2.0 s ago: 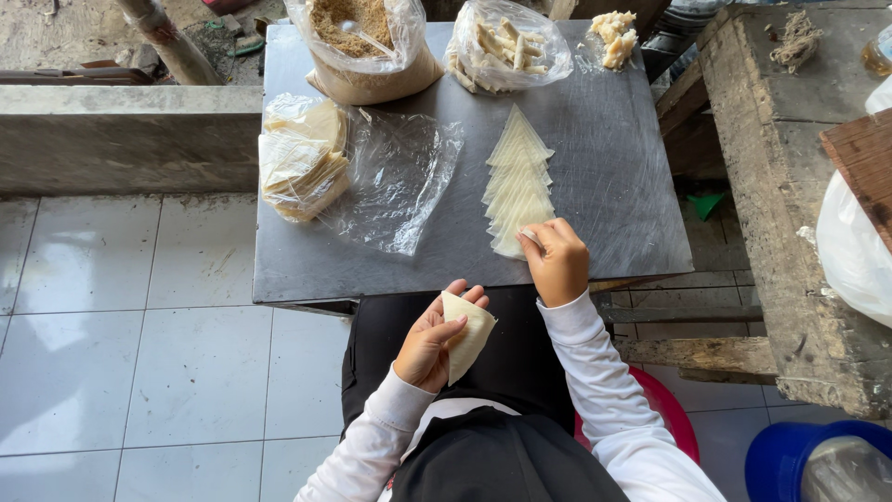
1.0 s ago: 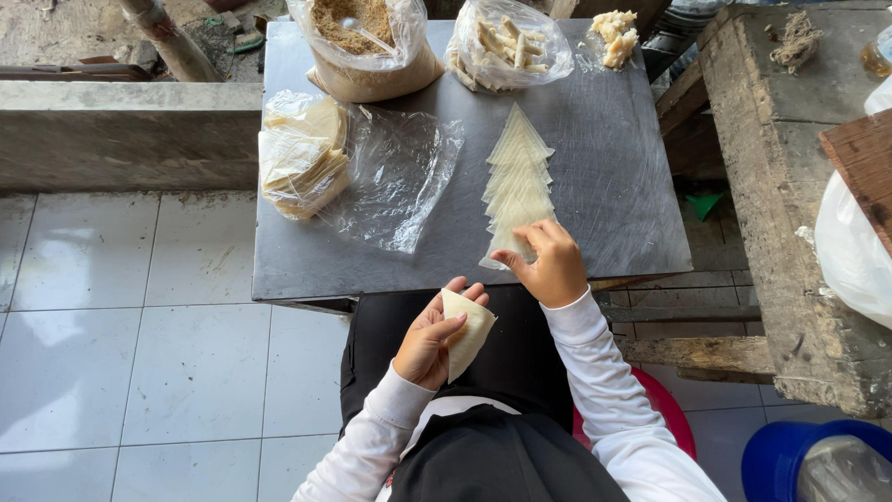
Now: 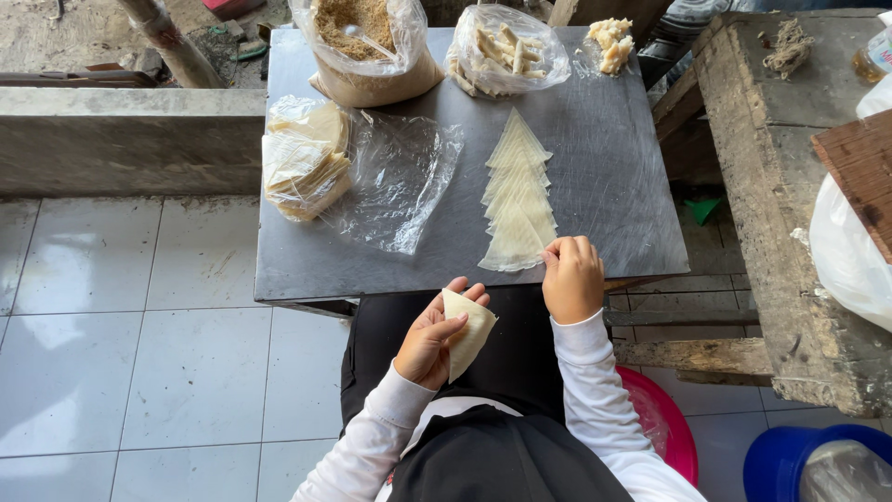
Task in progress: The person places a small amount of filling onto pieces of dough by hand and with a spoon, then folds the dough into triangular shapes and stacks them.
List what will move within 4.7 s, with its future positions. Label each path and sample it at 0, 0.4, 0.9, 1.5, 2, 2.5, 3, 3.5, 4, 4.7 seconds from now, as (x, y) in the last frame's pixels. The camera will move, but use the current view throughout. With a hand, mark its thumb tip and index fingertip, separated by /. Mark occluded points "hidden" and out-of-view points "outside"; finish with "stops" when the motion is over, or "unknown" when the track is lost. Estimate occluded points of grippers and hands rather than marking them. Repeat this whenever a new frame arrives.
small stack of triangular dough wrappers: (467, 330) (467, 330) (466, 330) (464, 333) (464, 332) (465, 331) (467, 329) (488, 312) (507, 346) (492, 358)
thin triangular dough wrapper: (514, 244) (527, 247) (541, 254) (538, 248) (604, 188) (521, 230) (524, 229) (526, 241) stops
right hand: (544, 250)/(550, 254) (563, 240)/(565, 240) (555, 251)/(566, 240) (534, 266)/(538, 262) (615, 191)/(610, 190) (528, 235)/(518, 233) (523, 244)/(514, 244) (502, 326)/(513, 282) (520, 366)/(517, 354) (498, 382)/(507, 370)

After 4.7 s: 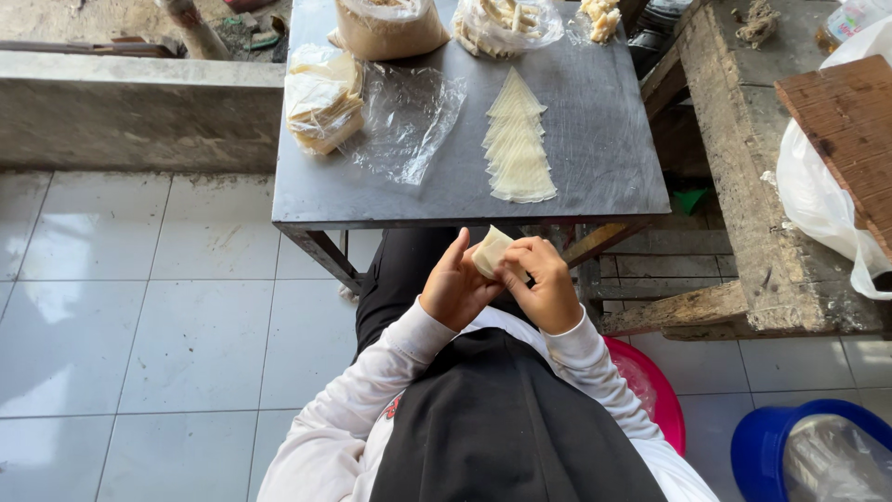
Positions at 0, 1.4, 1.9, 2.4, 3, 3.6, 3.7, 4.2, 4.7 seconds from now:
small stack of triangular dough wrappers: (492, 254) (498, 246) (486, 230) (484, 230) (483, 230) (492, 211) (489, 214) (489, 241) (479, 232)
thin triangular dough wrapper: hidden (513, 237) (539, 142) (532, 156) (531, 158) (529, 171) (529, 171) (529, 171) hidden
thin triangular dough wrapper: hidden hidden hidden hidden hidden hidden hidden (515, 232) (537, 149)
left hand: (462, 232)/(505, 240) (499, 256)/(502, 230) (481, 235)/(485, 210) (478, 235)/(482, 212) (475, 234)/(479, 212) (465, 208)/(490, 199) (485, 232)/(489, 208) (491, 243)/(496, 220) (473, 233)/(478, 213)
right hand: (497, 269)/(505, 260) (510, 241)/(511, 241) (550, 146)/(546, 139) (531, 173)/(529, 165) (523, 183)/(522, 175) (490, 237)/(491, 221) (493, 234)/(494, 227) (530, 218)/(519, 213) (535, 167)/(534, 160)

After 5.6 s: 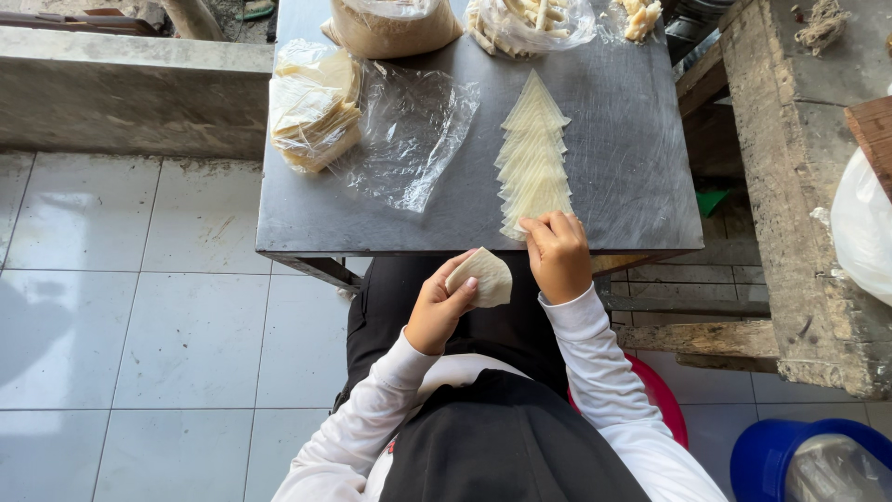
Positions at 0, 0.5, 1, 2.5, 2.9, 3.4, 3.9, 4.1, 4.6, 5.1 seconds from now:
small stack of triangular dough wrappers: (484, 278) (483, 277) (493, 264) (494, 276) (485, 278) (483, 278) (485, 279) (483, 279) (514, 289) (538, 235)
thin triangular dough wrapper: hidden hidden hidden (504, 269) (579, 184) (540, 218) (540, 223) (539, 224) (536, 234) hidden
left hand: (475, 280)/(480, 253) (476, 279)/(482, 252) (444, 251)/(490, 240) (496, 279)/(502, 259) (479, 275)/(488, 253) (478, 276)/(487, 254) (479, 277)/(488, 254) (478, 277)/(487, 254) (511, 295)/(518, 267) (530, 231)/(524, 204)
right hand: (528, 230)/(523, 220) (527, 233)/(524, 221) (498, 307)/(506, 271) (504, 284)/(506, 275) (562, 206)/(564, 203) (537, 245)/(527, 234) (533, 253)/(522, 240) (527, 254)/(520, 241) (538, 294)/(525, 293) (564, 234)/(573, 222)

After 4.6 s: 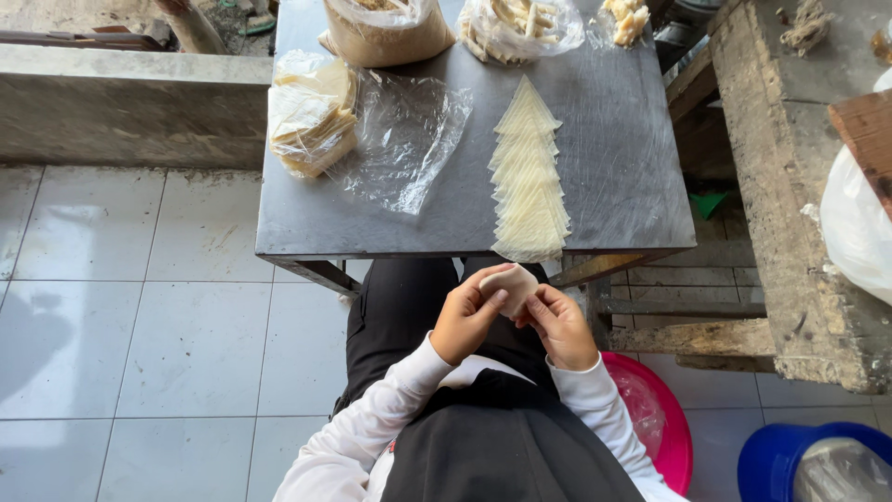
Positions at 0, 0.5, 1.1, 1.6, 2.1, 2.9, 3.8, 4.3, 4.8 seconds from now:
small stack of triangular dough wrappers: (510, 289) (533, 235) (532, 240) (526, 250) stops
left hand: (505, 292)/(512, 265) (523, 229)/(515, 203) (514, 241)/(507, 215) (531, 183)/(515, 139) (460, 118)/(438, 36) (377, 225)/(386, 178) (522, 201)/(523, 156) (520, 204)/(521, 157) (515, 204)/(513, 158)
right hand: (532, 292)/(520, 292) (556, 232)/(564, 220) (548, 240)/(555, 230) (736, 157)/(757, 158) unknown

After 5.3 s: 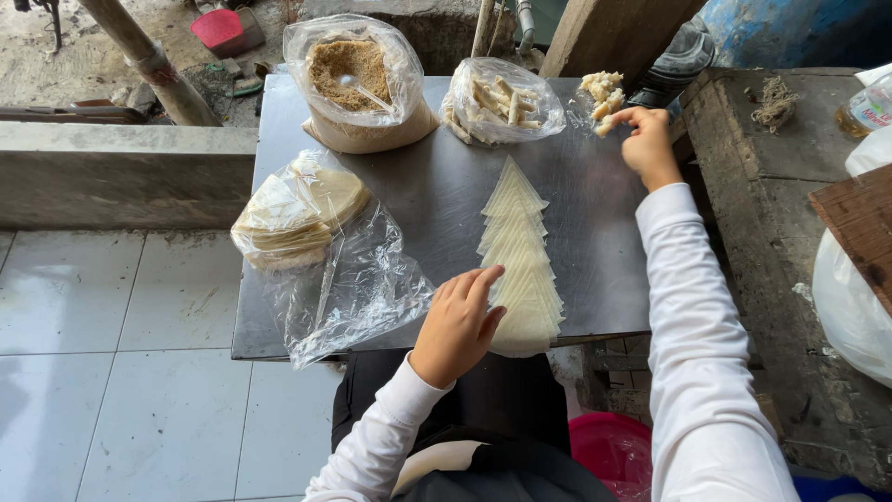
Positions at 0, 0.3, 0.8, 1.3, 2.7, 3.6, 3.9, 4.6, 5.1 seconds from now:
small dab of pale paste: (604, 127) (592, 211) (532, 291) (539, 294) (532, 293) (522, 249) (519, 250) (521, 229) hidden
left hand: (507, 313)/(499, 265) (538, 336)/(501, 245) (541, 332)/(500, 228) (541, 337)/(502, 231) (539, 331)/(500, 221) stops
right hand: (633, 144)/(610, 120) (627, 210)/(604, 203) (571, 291)/(538, 286) (562, 295)/(541, 291) (558, 303)/(528, 290) (552, 248)/(523, 240) (559, 222)/(532, 211) (546, 234)/(519, 228) (551, 200)/(519, 193)

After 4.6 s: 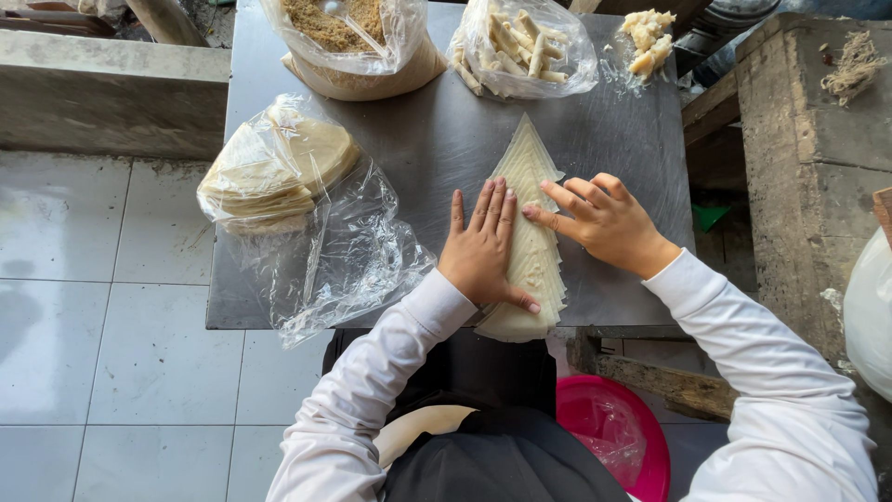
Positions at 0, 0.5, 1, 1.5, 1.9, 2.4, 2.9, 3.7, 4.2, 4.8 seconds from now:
right hand: (556, 217)/(526, 208) (566, 177)/(530, 167) (578, 211)/(536, 204) (568, 215)/(534, 211) (580, 187)/(527, 202) (591, 130)/(536, 138) (568, 189)/(532, 191) (575, 134)/(528, 143) (697, 72)/(667, 56) (676, 91)/(645, 85)

